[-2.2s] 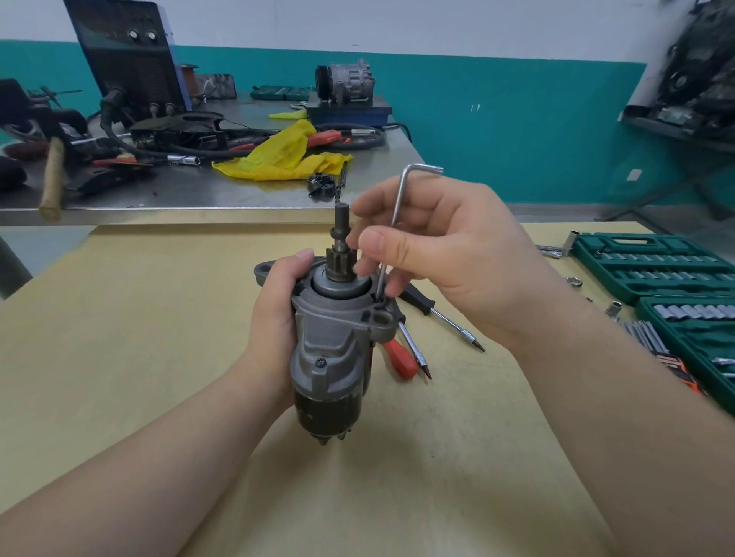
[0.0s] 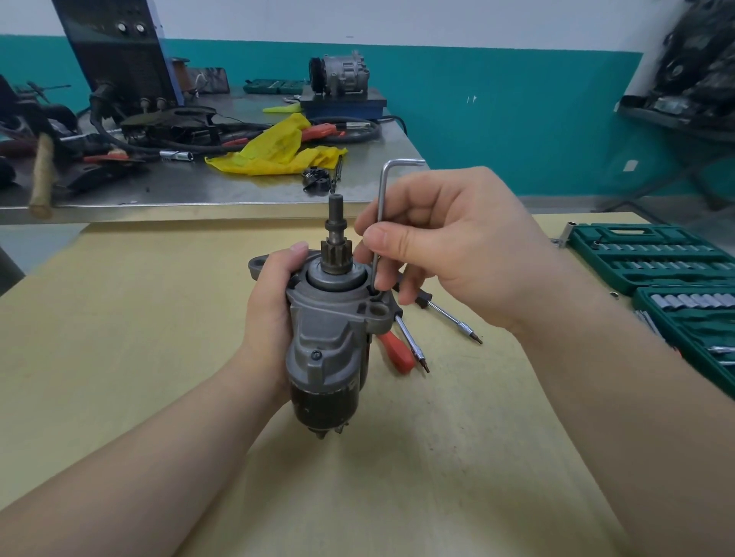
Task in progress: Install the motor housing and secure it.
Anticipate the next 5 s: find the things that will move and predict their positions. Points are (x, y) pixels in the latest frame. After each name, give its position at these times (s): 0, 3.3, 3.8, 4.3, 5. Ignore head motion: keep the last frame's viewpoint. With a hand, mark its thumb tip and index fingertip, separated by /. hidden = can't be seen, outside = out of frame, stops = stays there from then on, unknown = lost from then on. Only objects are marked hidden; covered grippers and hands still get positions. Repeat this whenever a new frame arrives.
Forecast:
starter motor: (327, 330) hidden hidden (275, 347) (298, 325)
silver hex key: (380, 215) (475, 311) stops
small silver bolt: hidden (355, 313) (333, 290) (292, 247) (315, 261)
right hand: (373, 239)/(365, 235) (362, 278)/(357, 277) (351, 309)/(334, 306) (301, 254)/(277, 236) (324, 266)/(299, 255)

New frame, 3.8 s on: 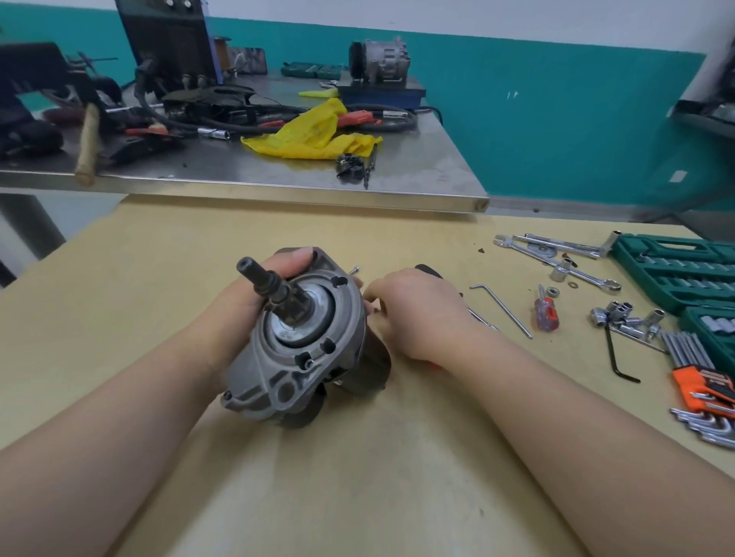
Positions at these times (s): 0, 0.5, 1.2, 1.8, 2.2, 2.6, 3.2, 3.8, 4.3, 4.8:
starter motor: hidden (310, 332) (329, 312) (343, 290) (331, 293) (337, 299) (323, 280) (324, 271) stops
small silver bolt: (368, 282) (336, 232) (356, 249) (356, 280) (356, 298) (354, 295) (333, 298) (331, 278) stops
black-handled bit driver: (430, 272) (430, 272) (430, 272) (430, 272) (430, 272) (430, 272) (430, 272) (430, 272) (430, 272) (448, 295)
right hand: (379, 301)/(362, 296) (345, 239)/(326, 219) (365, 254)/(342, 241) (390, 263)/(375, 251) (373, 297)/(347, 263) (380, 302)/(362, 273) (372, 293)/(346, 280) (439, 239)/(435, 216) (448, 341)/(451, 335) (442, 313)/(458, 324)

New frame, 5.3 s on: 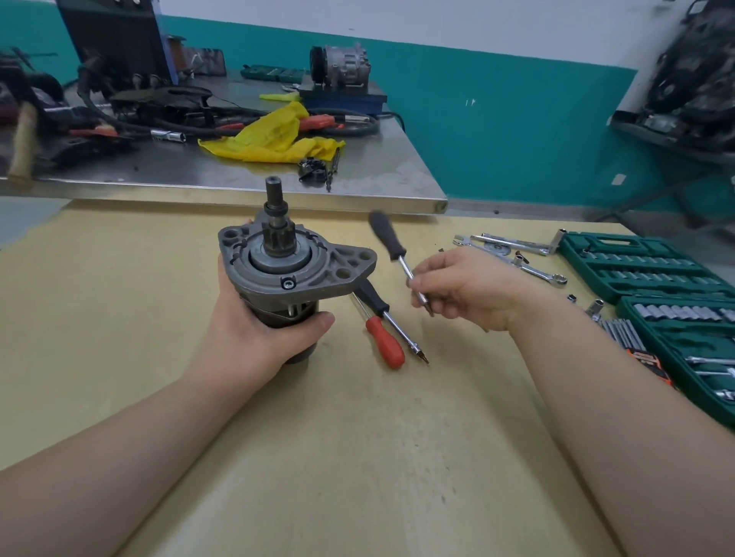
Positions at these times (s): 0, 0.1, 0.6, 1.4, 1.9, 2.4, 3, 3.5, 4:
black-handled bit driver: (401, 258) (401, 198) (246, 79) (261, 151) (259, 154) (233, 154) (237, 148) (239, 156) (249, 159)
left hand: (328, 318)/(284, 263) (328, 318)/(283, 259) (328, 310)/(278, 248) (328, 309)/(279, 245) (329, 307)/(278, 244) (329, 309)/(278, 246) (328, 309)/(274, 241) (298, 296)/(262, 232) (298, 296)/(264, 234)
right hand: (411, 291)/(413, 291) (396, 255)/(394, 250) (289, 201)/(278, 203) (304, 214)/(285, 218) (300, 214)/(283, 219) (293, 205)/(267, 198) (281, 203)/(274, 192) (284, 209)/(271, 199) (296, 207)/(275, 197)

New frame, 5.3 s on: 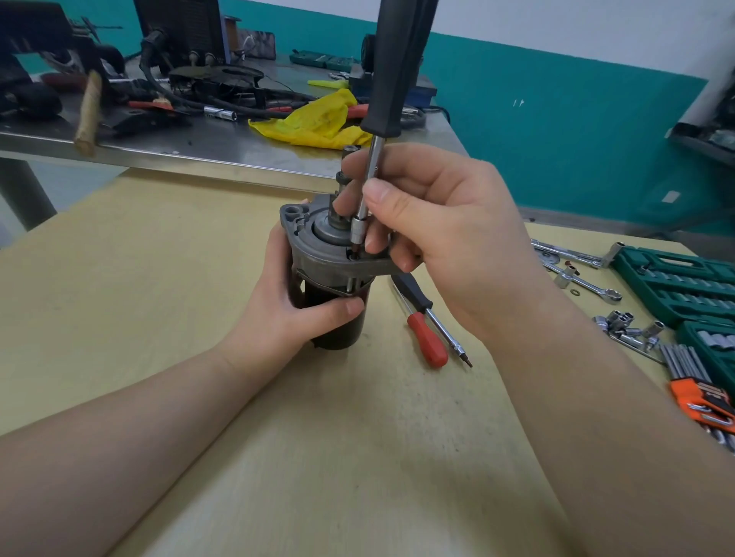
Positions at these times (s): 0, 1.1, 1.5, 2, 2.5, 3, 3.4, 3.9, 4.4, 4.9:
left hand: (359, 304)/(323, 214) (352, 280)/(323, 215) stops
right hand: (373, 188)/(350, 169) (366, 190)/(354, 178) (372, 183)/(354, 172) (372, 186)/(359, 172) (361, 191)/(357, 181) (363, 189)/(362, 179) (362, 193)/(355, 176) (370, 189)/(356, 172) (357, 189)/(352, 180) (356, 153)/(372, 110)

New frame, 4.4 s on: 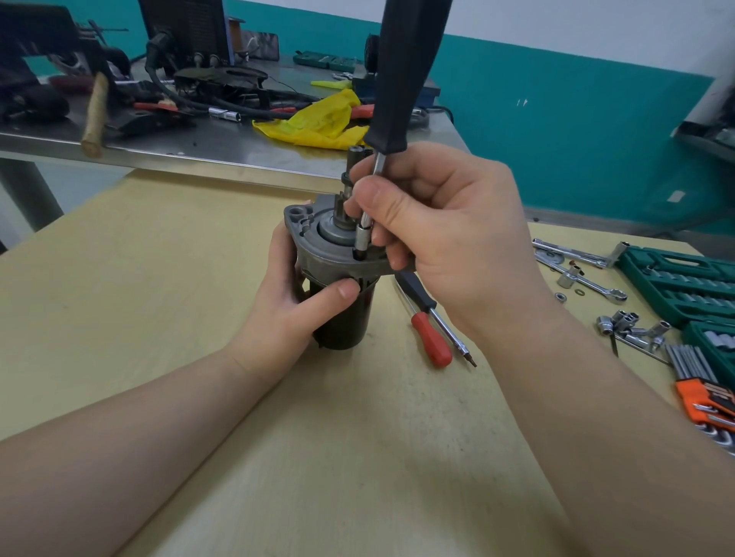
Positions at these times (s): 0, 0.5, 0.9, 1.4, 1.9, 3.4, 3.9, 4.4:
starter motor: (338, 262) (339, 262) (346, 262) (347, 265) (349, 267) (342, 279) (353, 277) (348, 280)
black-handled bit driver: (387, 141) (387, 139) (379, 132) (382, 125) (375, 132) (361, 137) (521, 146) (426, 259)
left hand: (358, 279)/(329, 214) (358, 282)/(329, 213) (356, 285)/(320, 214) (359, 288)/(317, 210) (362, 296)/(332, 211) (373, 316)/(333, 217) (370, 313)/(345, 216) (347, 309)/(343, 256)
right hand: (363, 189)/(358, 180) (362, 153)/(378, 110) (357, 57)/outside (387, 22)/outside (343, 29)/outside (346, 146)/(326, 114) (460, 138)/(463, 124) (390, 241)/(399, 287)

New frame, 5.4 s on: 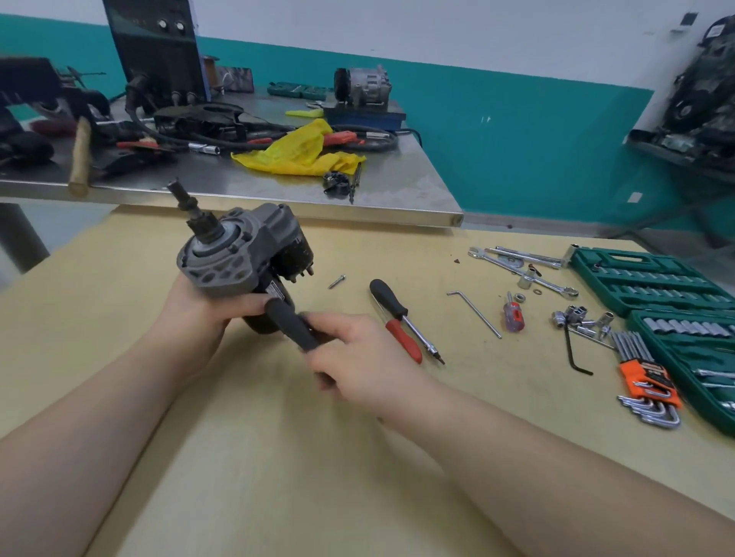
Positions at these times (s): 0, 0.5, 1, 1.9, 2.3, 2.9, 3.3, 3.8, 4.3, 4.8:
starter motor: (245, 258) (262, 270) (283, 274) (287, 275) (290, 264) (279, 267) stops
small silver bolt: (336, 283) (336, 283) (344, 267) (355, 243) (320, 253) (302, 251) (301, 256) (300, 263) (299, 268) (299, 268)
black-handled bit driver: (316, 348) (328, 363) (332, 369) (332, 369) (332, 369) (332, 369) (332, 369) (332, 369) (324, 365) (335, 244)
left hand: (273, 305)/(263, 256) (274, 316)/(276, 254) (276, 317)/(278, 247) (297, 313)/(283, 248) (295, 287)/(277, 240) (287, 296)/(263, 237) (286, 297)/(267, 242) (292, 293)/(270, 245) stops
right hand: (321, 357)/(288, 335) (318, 376)/(347, 370) (332, 293)/(327, 278) (361, 242)/(357, 243) (327, 241)/(317, 209) (304, 253)/(306, 245) (308, 270)/(304, 264) (310, 274)/(304, 270) (332, 359)/(348, 359) (333, 261)/(329, 247)

